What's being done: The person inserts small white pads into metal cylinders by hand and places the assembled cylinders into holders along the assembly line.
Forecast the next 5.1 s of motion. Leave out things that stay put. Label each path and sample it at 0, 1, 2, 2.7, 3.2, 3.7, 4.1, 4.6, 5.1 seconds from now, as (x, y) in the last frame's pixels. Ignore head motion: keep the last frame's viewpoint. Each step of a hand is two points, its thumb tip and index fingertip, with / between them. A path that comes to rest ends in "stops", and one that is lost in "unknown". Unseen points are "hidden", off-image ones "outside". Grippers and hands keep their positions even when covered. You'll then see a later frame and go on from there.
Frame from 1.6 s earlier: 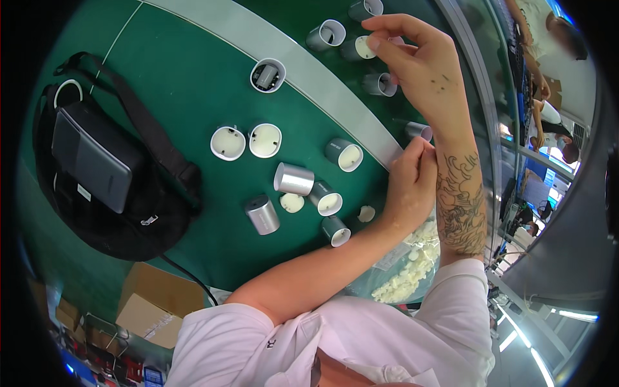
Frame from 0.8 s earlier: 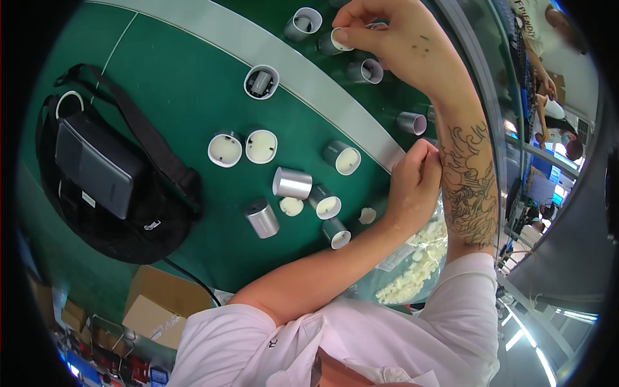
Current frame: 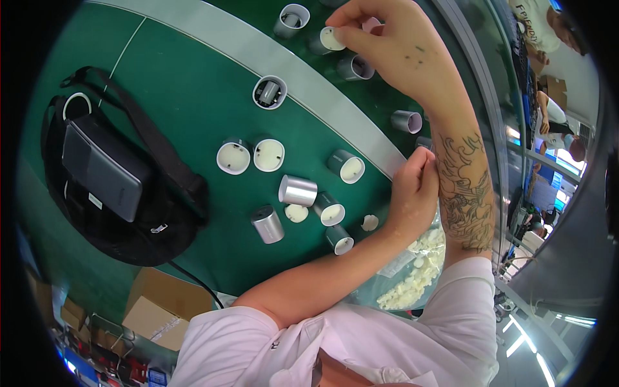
silver metal cylinder: (326, 41) (308, 31) (283, 16) (259, 9) (252, 4) (233, 1) (228, 3) outside outside
small white pad: (332, 38) (319, 27) (294, 12) (277, 5) outside outside (237, 2) outside outside
left hand: (433, 156)/(434, 173) (438, 158)/(441, 174) (442, 160)/(442, 175) (445, 162)/(443, 177) (445, 162)/(444, 177) (444, 160)/(443, 173) (447, 163)/(447, 175) (448, 165)/(451, 166) (448, 167)/(447, 167)
right hand: (344, 35)/(345, 34) (333, 15)/(330, 11) (319, 6)/outside outside outside outside outside outside outside

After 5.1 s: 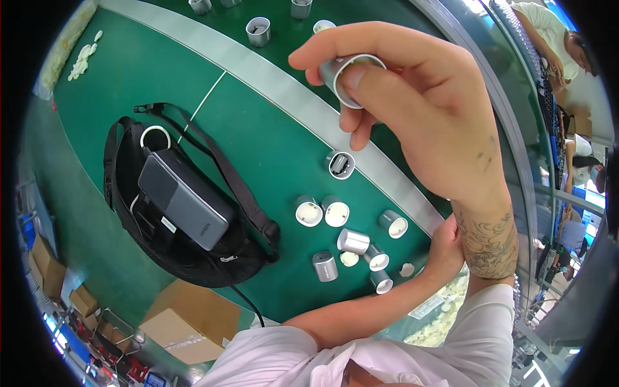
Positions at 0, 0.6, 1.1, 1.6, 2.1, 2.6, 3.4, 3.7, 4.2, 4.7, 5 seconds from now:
silver metal cylinder: (350, 77) (377, 57) (435, 74) (423, 78) (423, 78) (423, 78) hidden hidden hidden hidden hidden
handful of white pads: hidden hidden hidden (448, 227) (458, 238) (462, 239) hidden hidden hidden hidden hidden
silver metal cylinder: (434, 203) (434, 203) (434, 203) (434, 203) (434, 203) (434, 203) (434, 203) (434, 203) (434, 203) (352, 92) (346, 93)
small white pad: hidden hidden hidden hidden (461, 229) (482, 216) (486, 199) (408, 111) (376, 92) (361, 79) (355, 79)
left hand: (474, 221)/(474, 220) (468, 215)/(472, 217) (465, 208)/(466, 225) (437, 196)/(458, 201) (456, 201)/(471, 206) (467, 206)/(473, 221) (466, 204)/(470, 207) (469, 205)/(473, 209) (467, 203)/(470, 211) (460, 201)/(465, 207) (460, 199)/(466, 201)
right hand: (364, 79)/(312, 62) (404, 38)/(338, 33) (438, 66)/(426, 58) (496, 193)/(491, 171) (462, 238)/(464, 223) (488, 226)/(492, 215) (490, 203)/(490, 187) (428, 112)/(420, 97) (386, 90)/(384, 88) (367, 79)/(366, 75) (359, 76)/(353, 72)

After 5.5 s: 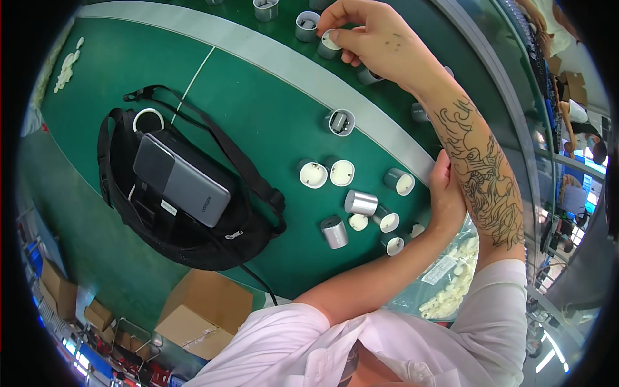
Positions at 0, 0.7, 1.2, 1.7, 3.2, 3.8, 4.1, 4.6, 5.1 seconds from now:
silver metal cylinder: (330, 45) (464, 170) (463, 176) (477, 184) (468, 177) (481, 191) stops
small white pad: (331, 40) (492, 187) hidden hidden (493, 203) (500, 208) (497, 206) (486, 198) (482, 193)
left hand: (462, 155)/(468, 157) (446, 146)/(474, 152) (468, 160)/(475, 179) (474, 162)/(476, 179) (465, 157)/(471, 175) (466, 159)/(471, 178) (463, 155)/(471, 172) (465, 159)/(470, 180) (466, 159)/(472, 181)
right hand: (331, 32)/(315, 30) (488, 180)/(488, 169) (480, 195)/(491, 191) (499, 207)/(508, 217) (489, 202)/(493, 194) (495, 200)/(499, 195) (488, 202)/(493, 191) (480, 193)/(483, 179) (477, 185)/(480, 174)

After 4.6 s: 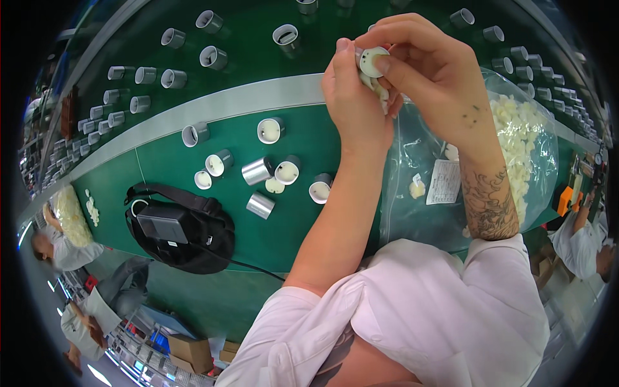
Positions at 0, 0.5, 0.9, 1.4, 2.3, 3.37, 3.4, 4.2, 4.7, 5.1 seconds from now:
handful of white pads: (378, 91) (378, 85) (383, 80) (381, 82) (381, 89) hidden hidden hidden hidden hidden
silver metal cylinder: (371, 62) (366, 62) (361, 56) (199, 41) (159, 74) stops
small white pad: (373, 62) (371, 61) (289, 38) (217, 32) (182, 51) stops
silver metal cylinder: hidden hidden hidden hidden (271, 57) (271, 57) (271, 57) (259, 58) (248, 60) (236, 68)
small white pad: hidden hidden hidden hidden (356, 76) (331, 20) (316, 22) (267, 51) (254, 55) (239, 66)
left hand: (338, 41)/(376, 54) (337, 40)/(378, 53) (341, 41)/(378, 46) (328, 48)/(365, 41) (314, 48)/(371, 40) (378, 37)/(388, 41) (382, 38)/(391, 42) (416, 43)/(423, 47) (410, 45)/(419, 46) (396, 45)/(409, 42)
right hand: (381, 61)/(367, 42) (377, 53)/(365, 40) (390, 55)/(373, 38) (220, 23)/(218, 22) (383, 82)/(374, 64) (364, 5)/outside (352, 0)/outside (289, 33)/(282, 35) (270, 46)/(267, 42) (253, 61)/(253, 60)

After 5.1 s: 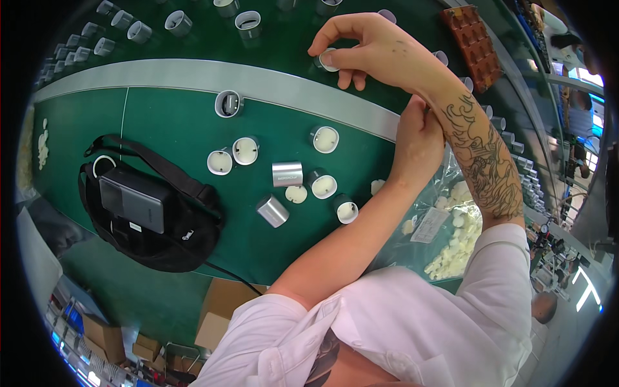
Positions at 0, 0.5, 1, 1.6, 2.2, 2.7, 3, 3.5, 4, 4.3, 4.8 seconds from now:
silver metal cylinder: (327, 60) (319, 55) (312, 59) (309, 54) (300, 53) (257, 44) stops
small white pad: (330, 59) (322, 52) (313, 58) (311, 52) (303, 50) (256, 40) stops
small white pad: hidden hidden hidden hidden hidden hidden hidden (443, 105) (439, 86) outside outside
left hand: (437, 108)/(445, 109) (433, 102)/(442, 102) (427, 97)/(438, 97) (424, 92)/(436, 94) (416, 94)/(430, 92) (409, 90)/(423, 97) (383, 86)/(414, 87) (424, 91)/(435, 101) (431, 91)/(430, 97) (438, 98)/(437, 108) (444, 102)/(451, 111)
right hand: (326, 59)/(319, 56) (319, 48)/(309, 51) (309, 56)/(304, 58) (305, 55)/(301, 52) (296, 49)/(291, 51) (366, 25)/(354, 18) (434, 158)/(419, 135) (453, 107)/(446, 101) (448, 88)/(440, 78) outside outside

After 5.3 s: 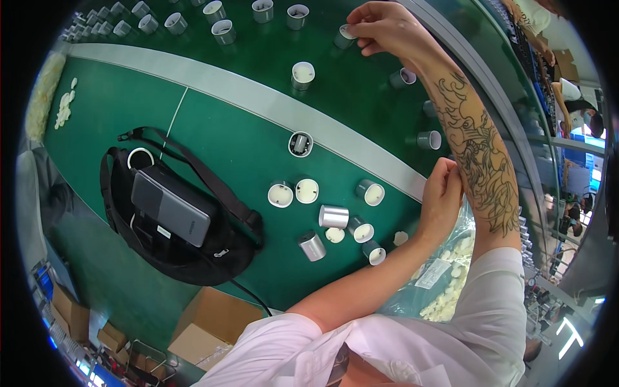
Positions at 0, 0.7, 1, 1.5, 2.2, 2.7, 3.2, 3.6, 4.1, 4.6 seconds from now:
silver metal cylinder: (345, 37) (332, 27) (328, 28) (318, 29) (314, 33) (311, 32) (306, 33) (294, 29) stops
small white pad: (348, 31) (335, 22) (330, 23) (317, 24) (312, 30) (311, 28) (306, 29) (293, 25) stops
silver metal cylinder: (402, 77) (402, 77) (402, 77) (402, 77) (402, 77) (402, 77) (402, 77) (402, 77) (346, 34) (338, 50)
left hand: (457, 165)/(462, 178) (448, 162)/(457, 174) (449, 160)/(458, 175) (449, 160)/(461, 177) (443, 159)/(459, 172) (440, 158)/(455, 169) (438, 158)/(453, 172) (436, 151)/(451, 168) (448, 156)/(459, 175) (437, 156)/(449, 162)
right hand: (345, 29)/(348, 30) (331, 17)/(324, 18) (326, 21)/(318, 24) (315, 19)/(309, 22) (309, 23)/(305, 28) (306, 26)/(304, 30) (304, 29)/(297, 31) (293, 22)/(283, 24) (347, 40)/(335, 23) (406, 63)/(396, 37)

